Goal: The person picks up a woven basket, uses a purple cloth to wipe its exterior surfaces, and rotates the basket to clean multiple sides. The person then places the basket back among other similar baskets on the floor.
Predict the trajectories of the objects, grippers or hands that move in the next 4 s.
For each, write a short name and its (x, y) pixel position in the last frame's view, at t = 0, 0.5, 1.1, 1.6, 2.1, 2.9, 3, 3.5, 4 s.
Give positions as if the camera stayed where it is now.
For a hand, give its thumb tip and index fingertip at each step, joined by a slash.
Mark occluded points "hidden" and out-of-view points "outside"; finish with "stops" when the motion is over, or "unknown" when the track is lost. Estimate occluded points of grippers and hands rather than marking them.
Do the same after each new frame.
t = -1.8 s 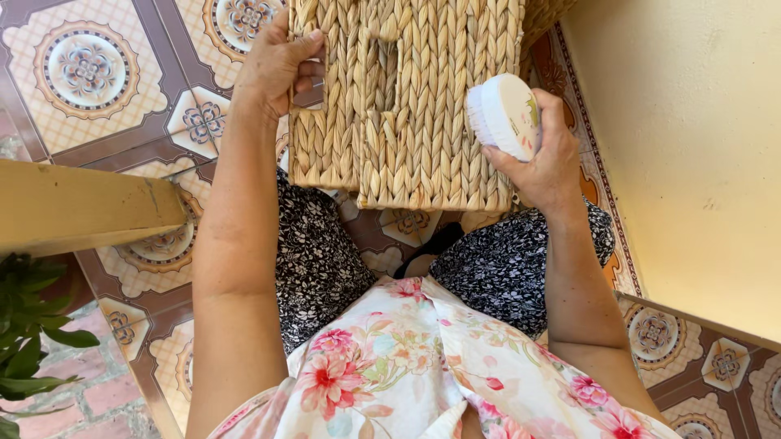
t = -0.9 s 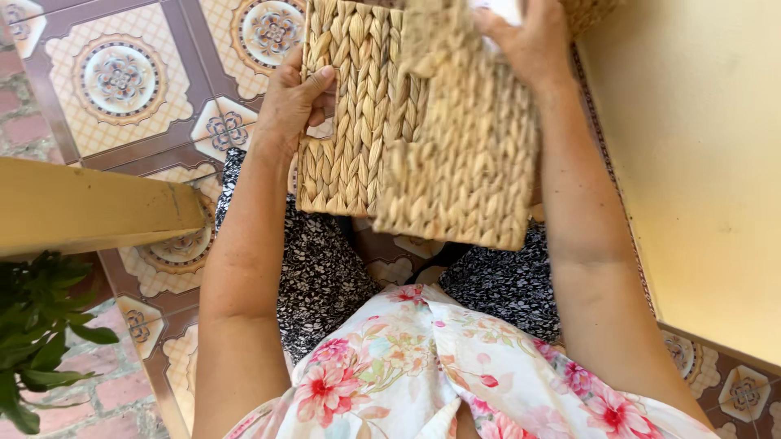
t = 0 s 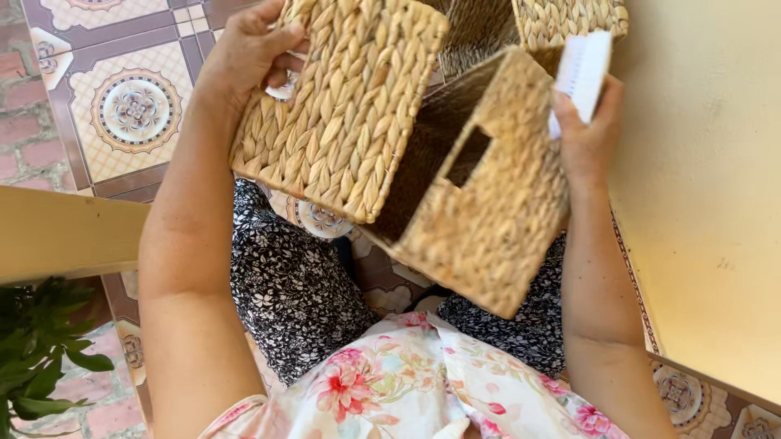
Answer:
large woven basket: (470, 183) (449, 145) (443, 139) (456, 133) (459, 119) (434, 112) (435, 112) (432, 100) (394, 49)
small woven basket: (339, 107) (324, 74) (306, 34) stops
white scrub brush: (581, 80) (568, 54) (566, 47) (659, 64) (515, 186) hidden hidden hidden hidden
right hand: (566, 99)/(598, 80) (536, 76)/(584, 54) (536, 65)/(587, 47) (632, 69)/(652, 50) (504, 160)/(520, 168) (515, 98)/(527, 60) (506, 98)/(520, 52) (502, 88)/(510, 48) (474, 123)/(471, 124)

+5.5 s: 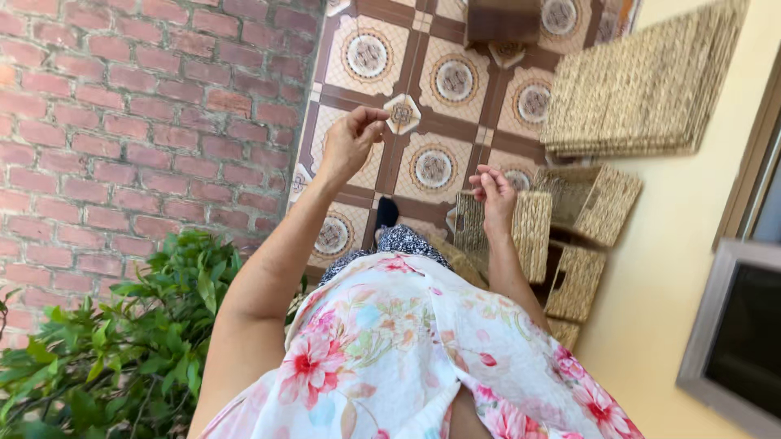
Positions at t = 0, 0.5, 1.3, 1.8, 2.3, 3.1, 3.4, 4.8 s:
left hand: (380, 124)/(386, 118) (299, 21)/(304, 17) outside outside outside outside outside outside
right hand: (484, 167)/(479, 159) (447, 5)/(441, 0) outside outside outside outside outside outside

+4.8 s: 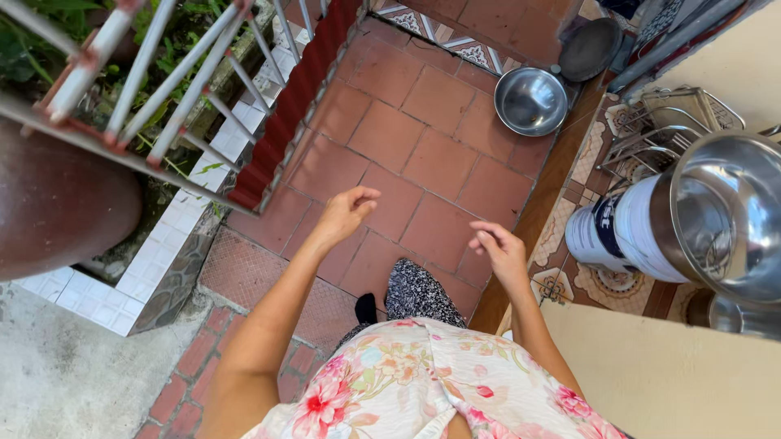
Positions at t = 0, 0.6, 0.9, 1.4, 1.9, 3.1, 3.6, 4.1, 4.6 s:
purple cloth: hidden hidden outside outside outside (466, 412) outside outside outside
left hand: (373, 204)/(375, 192) outside outside outside outside outside outside outside outside
right hand: (481, 232)/(474, 224) (538, 128)/(533, 122) (537, 66)/(534, 61) (510, 37)/(507, 34) outside outside outside outside outside

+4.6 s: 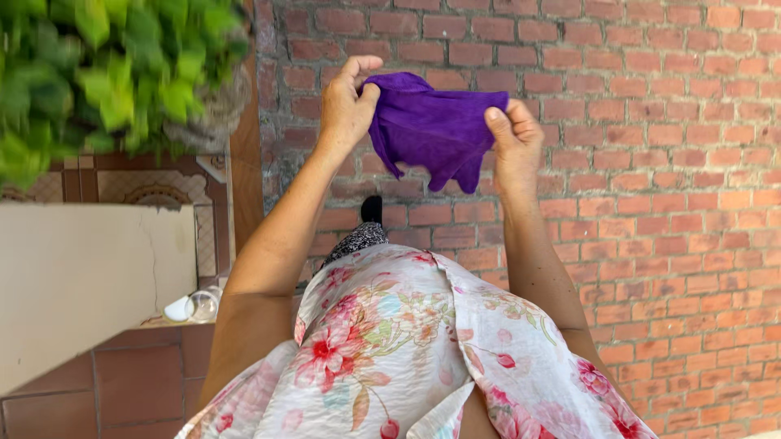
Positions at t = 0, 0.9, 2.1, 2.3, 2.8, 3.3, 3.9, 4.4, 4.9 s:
purple cloth: (433, 128) outside outside outside outside outside outside outside outside
left hand: (369, 83)/(373, 58) outside outside outside outside outside unknown
right hand: (495, 108)/(492, 104) outside outside outside outside outside outside unknown

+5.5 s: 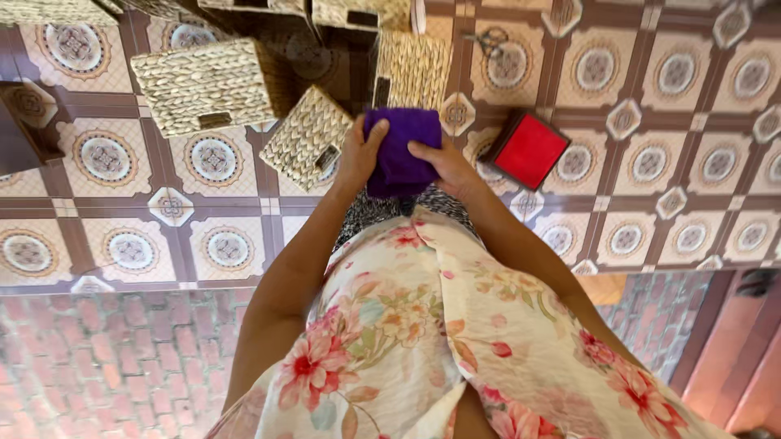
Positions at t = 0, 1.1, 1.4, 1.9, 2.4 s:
large woven basket: (411, 73) (411, 73) (411, 73) (364, 126) (399, 108)
purple cloth: (402, 151) (436, 70) (414, 50) (408, 73) (407, 83)
left hand: (387, 122)/(383, 119) (400, 109)/(385, 111) (392, 148)/(378, 151) (367, 147)/(358, 141) (353, 148)/(359, 145)
right hand: (412, 147)/(406, 135) (437, 72)/(428, 60) (419, 62)/(401, 29) (427, 104)/(402, 77) (427, 101)/(401, 84)

